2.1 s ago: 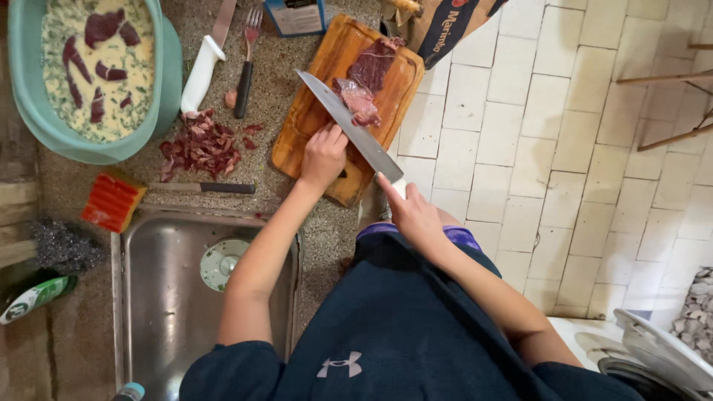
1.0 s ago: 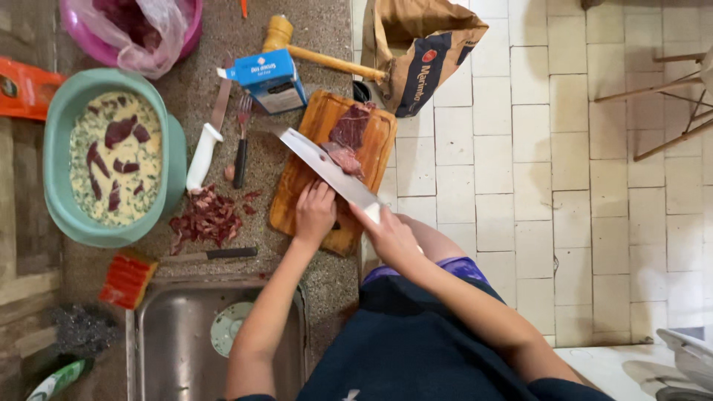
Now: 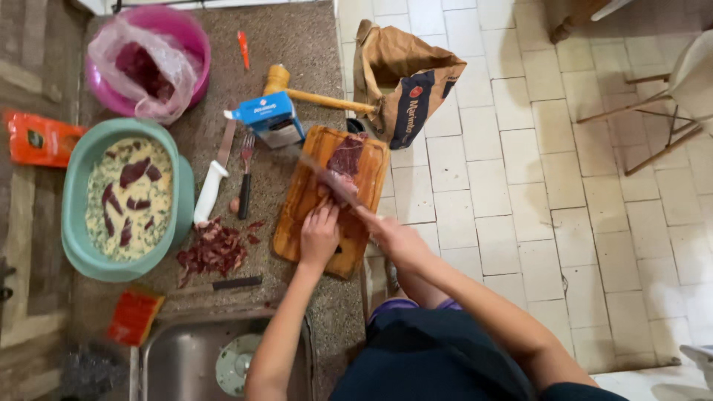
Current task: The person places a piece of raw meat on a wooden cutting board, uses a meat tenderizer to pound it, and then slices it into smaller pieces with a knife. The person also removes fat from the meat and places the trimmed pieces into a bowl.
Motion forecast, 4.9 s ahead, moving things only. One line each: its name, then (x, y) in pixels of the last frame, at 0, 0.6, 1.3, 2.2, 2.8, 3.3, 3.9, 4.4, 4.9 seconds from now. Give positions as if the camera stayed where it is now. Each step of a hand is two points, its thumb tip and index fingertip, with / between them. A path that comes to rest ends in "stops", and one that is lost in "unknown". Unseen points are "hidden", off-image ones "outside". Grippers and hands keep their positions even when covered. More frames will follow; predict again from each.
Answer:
large white-handled chef's knife: (350, 198) (398, 226) (415, 227) (420, 231) (422, 234) (421, 241) (391, 224) (382, 221) (368, 187)
slab of raw red meat: (343, 167) (342, 171) (343, 165) (329, 172) (348, 183) (339, 200) (347, 198) (343, 203) (340, 199)
left hand: (333, 221)/(337, 206) (352, 207)/(342, 183) (329, 154)/(334, 151) (361, 178)/(360, 179) (365, 212)/(356, 181) (355, 219)/(337, 196) (354, 207)/(349, 184) (361, 210)/(349, 185) (367, 216)/(351, 187)
right hand: (374, 234)/(357, 207) (432, 273)/(422, 247) (448, 278)/(438, 249) (435, 270)/(433, 230) (441, 279)/(440, 241) (440, 284)/(441, 245) (405, 257)/(408, 222) (396, 253)/(396, 221) (371, 219)/(376, 186)

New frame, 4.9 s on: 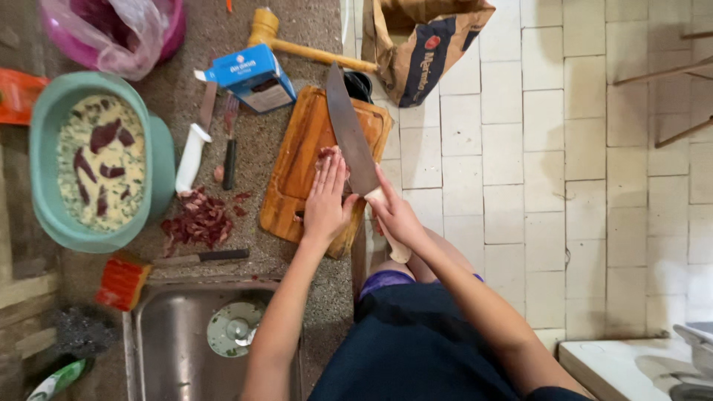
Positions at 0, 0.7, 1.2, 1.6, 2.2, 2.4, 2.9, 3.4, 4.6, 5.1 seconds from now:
large white-handled chef's knife: (361, 164) (375, 206) (404, 249) (430, 276) (438, 279) (418, 263) (389, 251) (379, 243) (386, 247) (379, 238)
slab of raw red meat: (331, 174) (332, 178) (332, 181) (340, 183) (338, 186) (337, 189) (337, 188) (336, 187) (337, 188) (337, 195)
left hand: (360, 193)/(344, 161) (370, 198)/(344, 160) (372, 198)/(344, 159) (365, 191)/(346, 160) (345, 187)/(337, 184) (333, 185)/(331, 177) (340, 179)/(334, 174) (343, 178)/(339, 179) (341, 167)/(331, 172) (337, 168)/(335, 160)
right hand: (362, 201)/(370, 163) (390, 254)/(392, 213) (429, 294)/(419, 250) (462, 310)/(449, 280) (464, 322)/(454, 280) (432, 308)/(427, 263) (401, 292)/(403, 251) (385, 285)/(390, 246) (391, 285)/(397, 247) (370, 258)/(378, 218)

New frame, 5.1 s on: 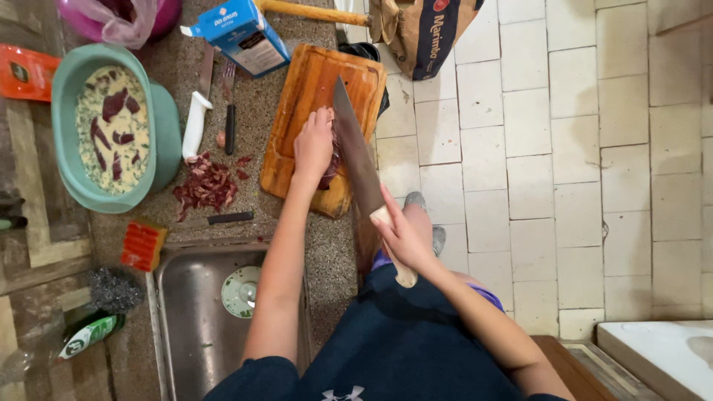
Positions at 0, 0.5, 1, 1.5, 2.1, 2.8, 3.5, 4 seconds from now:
large white-handled chef's knife: (367, 185) (364, 181) (384, 201) (363, 176) (350, 150) (418, 162) (384, 159) (371, 139)
left hand: (329, 125)/(327, 117) (321, 123)/(322, 122) (321, 124)/(310, 122) (323, 133)/(319, 129) (316, 132)/(315, 128) (326, 134)/(331, 120) (310, 127)/(308, 115) (300, 129)/(303, 123)
right hand: (359, 206)/(365, 165) (376, 218)/(379, 180) (397, 244)/(397, 202) (382, 215)/(377, 178) (369, 189)/(360, 149) (438, 215)/(439, 169) (408, 201)/(401, 158) (394, 173)/(385, 137)

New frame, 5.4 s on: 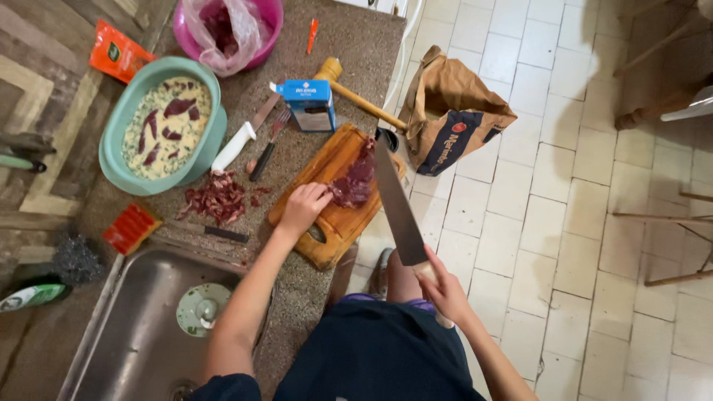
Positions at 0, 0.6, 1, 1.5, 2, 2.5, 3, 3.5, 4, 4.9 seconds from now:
large white-handled chef's knife: (405, 232) (356, 242) (362, 240) (360, 230) (364, 219) (372, 218) (382, 214) (376, 213) (365, 200) (385, 208)
slab of raw red meat: (354, 179) (353, 182) (356, 179) (358, 177) (358, 174) (361, 172) (362, 169) stops
left hand: (329, 196)/(330, 196) (326, 225)/(328, 213) (330, 220)/(332, 209) (337, 216)/(336, 204) (335, 214)/(335, 203) (336, 215)/(336, 201) (334, 214)/(336, 197) (349, 200)/(349, 197) (353, 196)/(341, 193) (353, 192)/(346, 188)
right hand: (418, 279)/(424, 246) (388, 286)/(369, 262) (386, 287)/(370, 262) (388, 272)/(371, 250) (395, 248)/(364, 231) (412, 248)/(377, 234) (421, 248)/(391, 229) (411, 246)/(389, 224) (403, 228)/(370, 209) (428, 240)/(392, 223)

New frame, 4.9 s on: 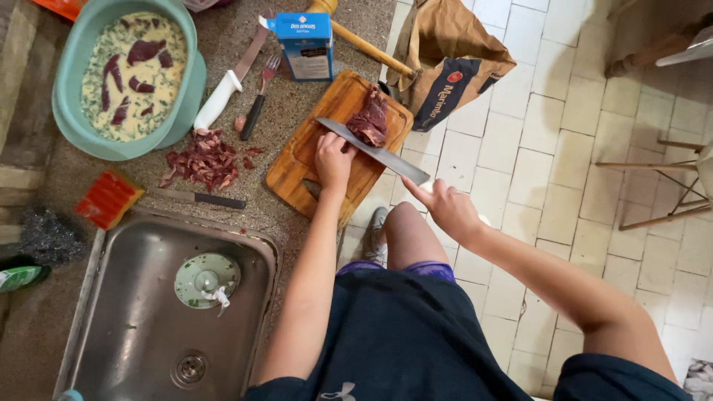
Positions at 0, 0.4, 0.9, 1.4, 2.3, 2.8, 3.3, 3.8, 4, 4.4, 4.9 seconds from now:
large white-handled chef's knife: (396, 164) (347, 136) (352, 136) (379, 138) (387, 161) (428, 177) (415, 179) (395, 150) (395, 136) (377, 155) (374, 160)
slab of raw red meat: (370, 119) (365, 117) (361, 115) (368, 116) (365, 119) (356, 112) (360, 112) (358, 116) stops
left hand: (357, 148)/(349, 144) (352, 147)/(344, 145) (349, 145)/(342, 145) (361, 146)/(346, 139) (355, 150)/(349, 133) (353, 106)/(361, 90) (347, 121)/(348, 118) (346, 147)/(342, 131) (340, 135)/(340, 127) (339, 158)/(342, 136) (346, 159)/(347, 142)
right hand: (441, 197)/(404, 180) (394, 163)/(358, 152) (401, 161)/(361, 152) (414, 171)/(396, 148) (421, 203)/(411, 174) (455, 223)/(450, 192) (442, 222)/(436, 192) (435, 180)/(417, 160) (436, 173)/(421, 150) (423, 193)/(407, 173) (411, 191)/(389, 171)

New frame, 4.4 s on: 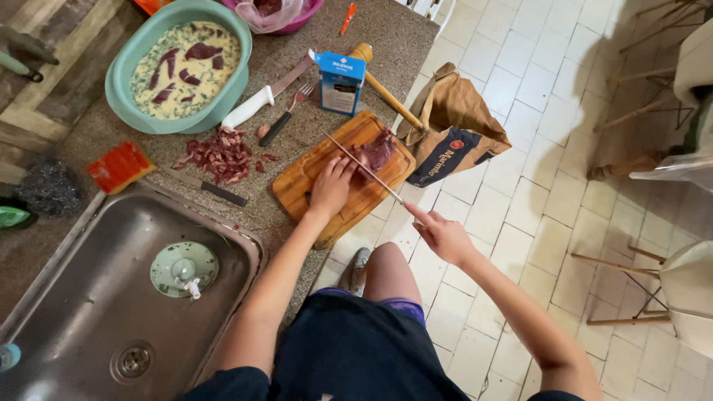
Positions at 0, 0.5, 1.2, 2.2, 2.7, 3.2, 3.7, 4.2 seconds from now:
large white-handled chef's knife: (383, 185) (380, 187) (382, 179) (359, 162) (359, 162) (353, 160) (391, 193) (340, 166)
left hand: (347, 182)/(355, 163) (353, 185)/(357, 170) (352, 165)/(354, 164) (347, 172)/(346, 177) (347, 174)/(345, 180) (345, 177)/(343, 183) (325, 171)/(324, 179) (346, 195)/(342, 200)
right hand: (417, 228)/(407, 206) (406, 222)/(392, 200) (408, 212)/(383, 191) (397, 195)/(366, 178) (398, 191)/(365, 178) (389, 186)/(356, 172) (427, 223)/(397, 206) (371, 196)/(344, 179)

